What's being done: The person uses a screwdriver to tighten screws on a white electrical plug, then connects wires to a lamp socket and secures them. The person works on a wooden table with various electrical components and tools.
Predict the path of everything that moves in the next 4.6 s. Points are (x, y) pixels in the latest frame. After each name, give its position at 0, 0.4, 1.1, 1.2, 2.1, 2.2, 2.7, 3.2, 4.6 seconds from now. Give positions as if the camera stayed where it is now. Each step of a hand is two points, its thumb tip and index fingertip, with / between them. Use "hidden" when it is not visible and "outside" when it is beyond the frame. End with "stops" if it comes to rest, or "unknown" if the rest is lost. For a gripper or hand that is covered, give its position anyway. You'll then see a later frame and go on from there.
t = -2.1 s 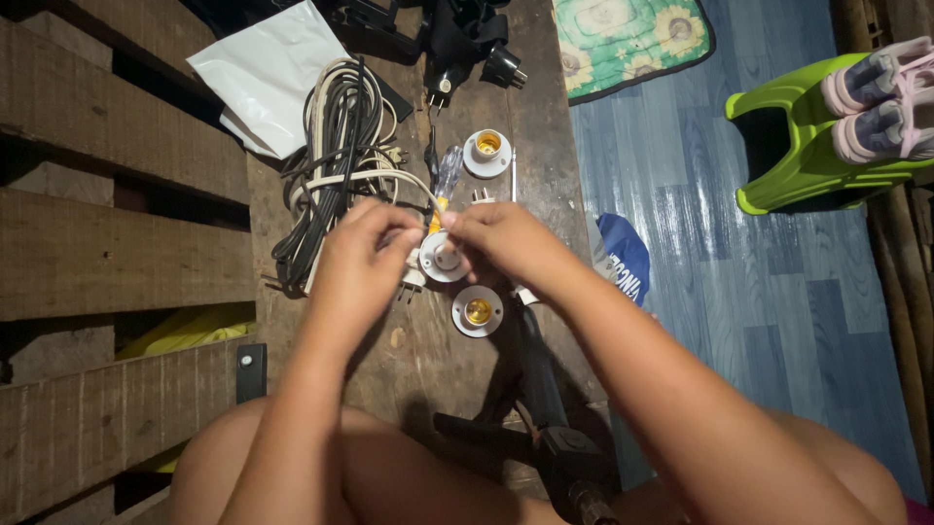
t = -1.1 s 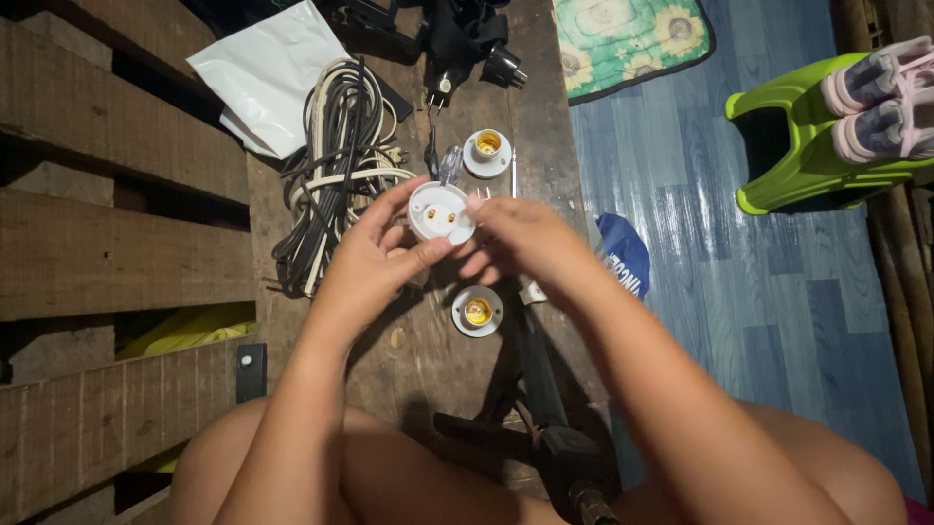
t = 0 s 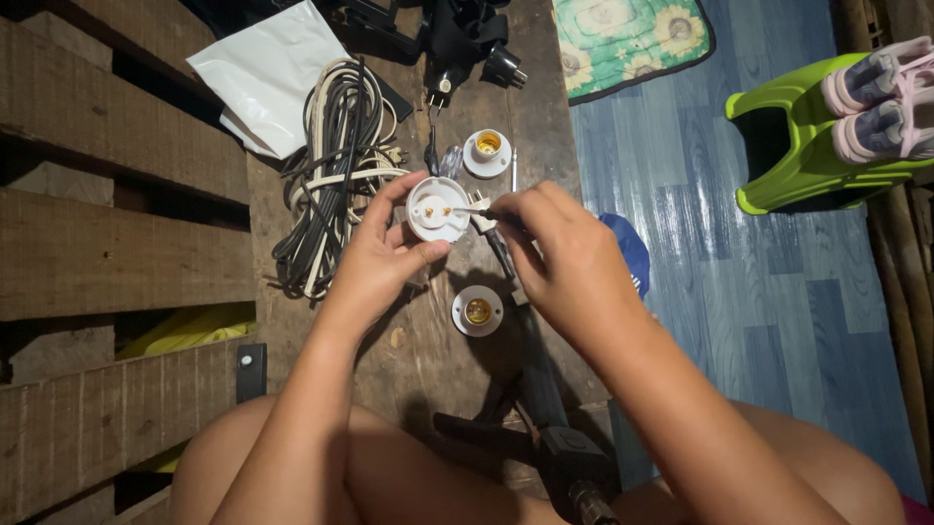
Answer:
black-handled screwdriver: (493, 213) (491, 213) (494, 216) (494, 217) (500, 223) (502, 225) (495, 189) (489, 214) (478, 234)
left hand: (446, 249)/(424, 179) (445, 251)/(424, 176) (448, 253)/(427, 176) (449, 253)/(429, 175) (457, 257)/(436, 179) (456, 254)/(433, 176) (433, 232)/(419, 163) (435, 234)/(424, 167) (387, 196)/(415, 178)
right hand: (499, 232)/(498, 211) (499, 231)/(495, 212) (497, 219)/(529, 211) (495, 229)/(524, 205) (494, 242)/(529, 213) (510, 245)/(534, 233) (500, 199)/(501, 191) (500, 227)/(502, 211) (490, 248)/(494, 232)

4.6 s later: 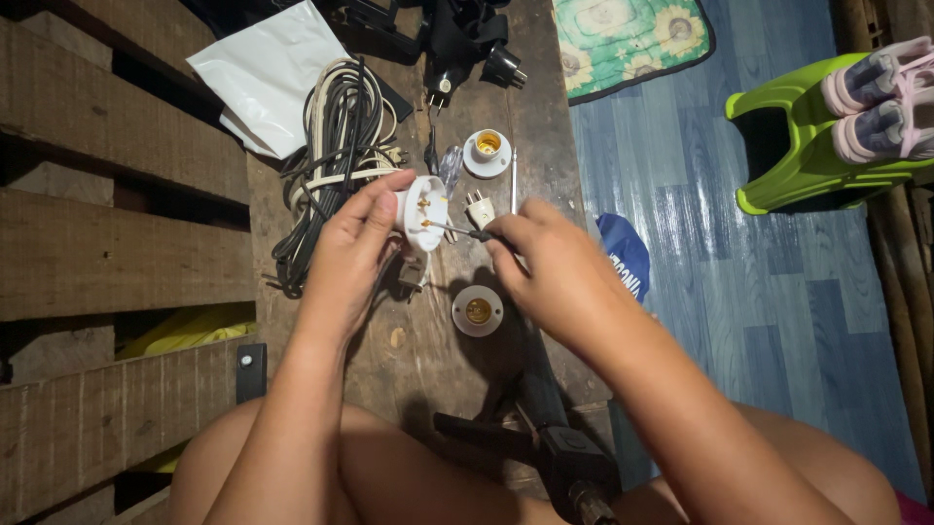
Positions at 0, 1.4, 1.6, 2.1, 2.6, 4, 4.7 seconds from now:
white round lamp socket: (423, 213) (423, 215) (423, 215) (423, 215) (424, 214) (393, 195) (463, 196)
black-handled screwdriver: (479, 235) (477, 233) (477, 234) (479, 231) (479, 231) (481, 267) hidden
left hand: (387, 196)/(416, 178) (380, 194)/(414, 187) (382, 195)/(414, 187) (380, 194)/(414, 186) (384, 195)/(413, 187) (354, 191)/(378, 172) (365, 232)/(396, 233)
right hand: (491, 248)/(495, 232) (488, 249)/(490, 229) (490, 243)/(495, 239) (490, 242)/(494, 232) (487, 249)/(493, 217) (486, 272)/(483, 255) (455, 235)/(472, 172)

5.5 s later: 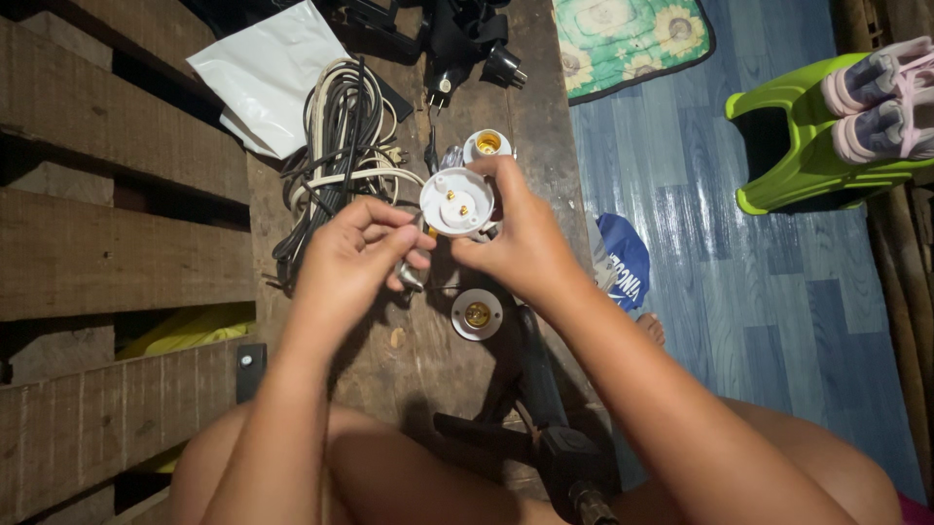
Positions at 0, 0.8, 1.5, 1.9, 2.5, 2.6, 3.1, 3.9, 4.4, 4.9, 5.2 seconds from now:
white round lamp socket: (457, 201) (452, 203) (444, 210) (437, 205) (432, 200) (431, 201) (431, 195) (428, 197) (440, 201) (451, 216) (459, 213)
short black wire: (414, 225) (413, 238) (413, 240) (421, 229) (425, 223) (427, 221) (429, 216) (431, 213) (434, 220) (436, 229) (429, 223)
left hand: (411, 229)/(411, 219) (427, 237)/(419, 226) (431, 239)/(424, 231) (428, 229)/(425, 229) (422, 226)/(421, 223) (421, 227)/(420, 224) (423, 221)/(424, 221) (423, 221)/(422, 220) (428, 230)/(425, 228) (429, 234)/(424, 233) (418, 231)/(414, 228)
right hand: (457, 241)/(474, 173) (460, 245)/(467, 165) (452, 247)/(451, 169) (457, 242)/(458, 179) (438, 241)/(449, 183) (440, 241)/(451, 190) (439, 237)/(451, 197) (449, 224)/(447, 197) (448, 242)/(451, 188) (439, 249)/(460, 195) (449, 248)/(466, 196)

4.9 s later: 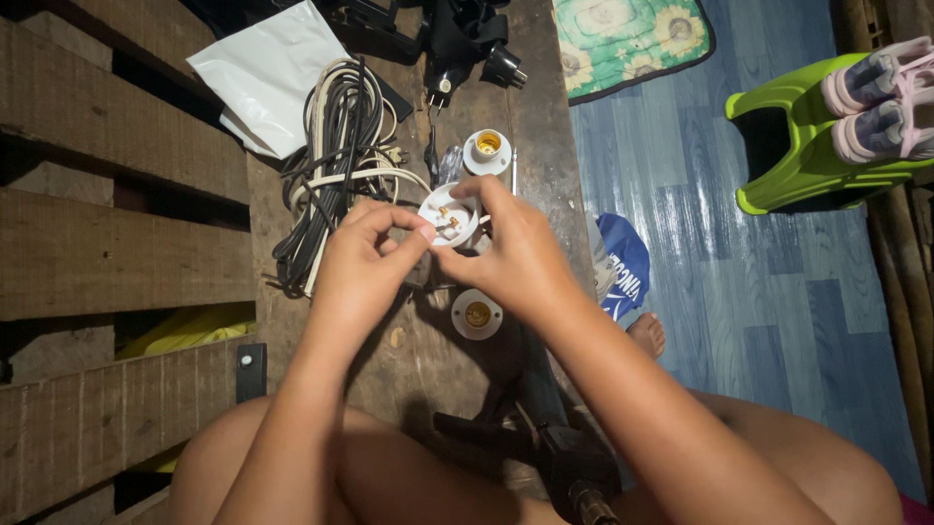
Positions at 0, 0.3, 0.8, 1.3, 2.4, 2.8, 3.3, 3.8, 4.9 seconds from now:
white round lamp socket: (450, 216) (458, 213) (457, 206) (452, 201) (465, 188) (458, 184) (452, 188) (449, 191) (451, 214)
short black wire: (435, 229) (428, 224) (417, 215) (413, 213) (433, 223) (423, 219) hidden hidden (429, 223)
left hand: (428, 235)/(423, 233) (417, 232)/(413, 228) (409, 223)/(410, 222) (414, 224)/(421, 217) (428, 235)/(427, 224) (414, 230)/(416, 234) (415, 228)/(421, 235) (414, 229)/(420, 231) (420, 236)/(422, 227)
right hand: (438, 250)/(459, 195) (448, 248)/(465, 196) (448, 249)/(442, 201) (445, 257)/(425, 206) (441, 229)/(454, 212) (435, 229)/(443, 210) (429, 233)/(438, 214) (429, 224)/(427, 209) (443, 221)/(443, 219)

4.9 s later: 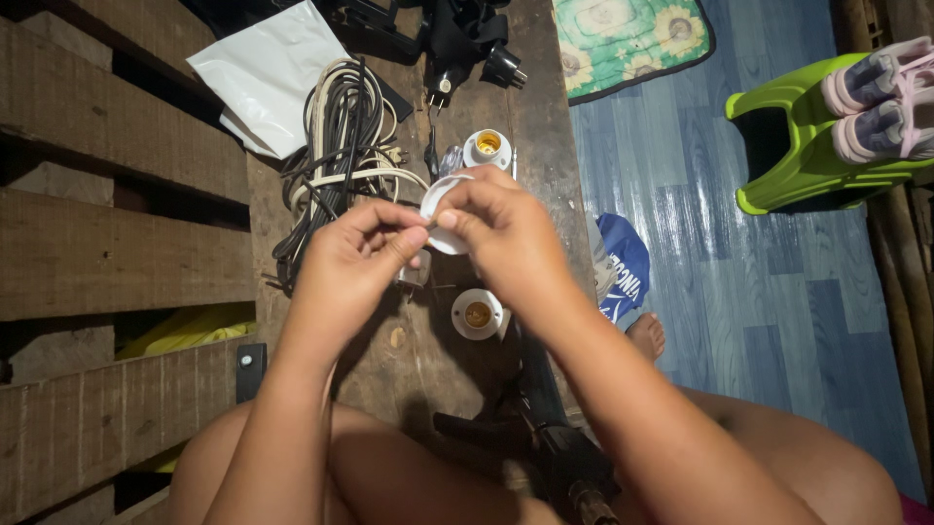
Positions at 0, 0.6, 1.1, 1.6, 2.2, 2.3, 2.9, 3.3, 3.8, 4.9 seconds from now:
white round lamp socket: (451, 213) (448, 201) (430, 198) (432, 203) (425, 208) (425, 208) (427, 196) (419, 202) (418, 196) (423, 204)
left hand: (420, 235)/(422, 226) (418, 232)/(416, 221) (417, 226)/(416, 219) (421, 227)/(419, 218) (426, 231)/(425, 227) (422, 230)/(421, 226) (408, 241)/(394, 209) (412, 248)/(422, 208) (418, 242)/(418, 187) (413, 240)/(397, 191)
right hand: (443, 220)/(444, 218) (433, 246)/(449, 141) (423, 234)/(435, 146) (423, 237)/(435, 152) (422, 248)/(426, 159) (419, 250)/(426, 158) (431, 234)/(429, 144) (426, 242)/(423, 147) (443, 234)/(424, 136) (512, 246)/(510, 220)

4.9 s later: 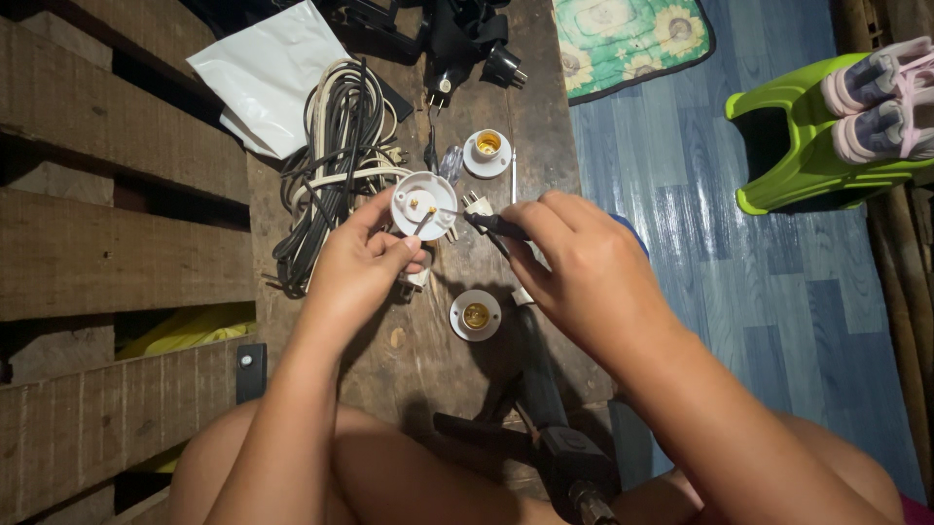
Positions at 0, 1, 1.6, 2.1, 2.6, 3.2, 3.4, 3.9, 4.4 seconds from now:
white round lamp socket: (423, 206) (450, 219) (464, 214) (471, 219) (467, 209) stops
black-handled screwdriver: (482, 220) (497, 235) (505, 237) (508, 239) (510, 232) stops
short black wire: (422, 226) (442, 238) (457, 231) (465, 235) stops
left hand: (413, 241)/(398, 192) (440, 249)/(432, 196) (453, 247)/(444, 193) (461, 242)/(455, 193) (456, 236)/(447, 185) (459, 242)/(452, 186) (461, 242)/(454, 184) (457, 243)/(438, 175) (461, 242)/(441, 182)
right hand: (512, 247)/(510, 222) (500, 246)/(541, 240) (513, 243)/(546, 243) (510, 249)/(541, 243) (528, 244)/(540, 242) (518, 245)/(542, 239) (522, 235)/(530, 271) (516, 235)/(541, 241) (506, 237)/(532, 230)

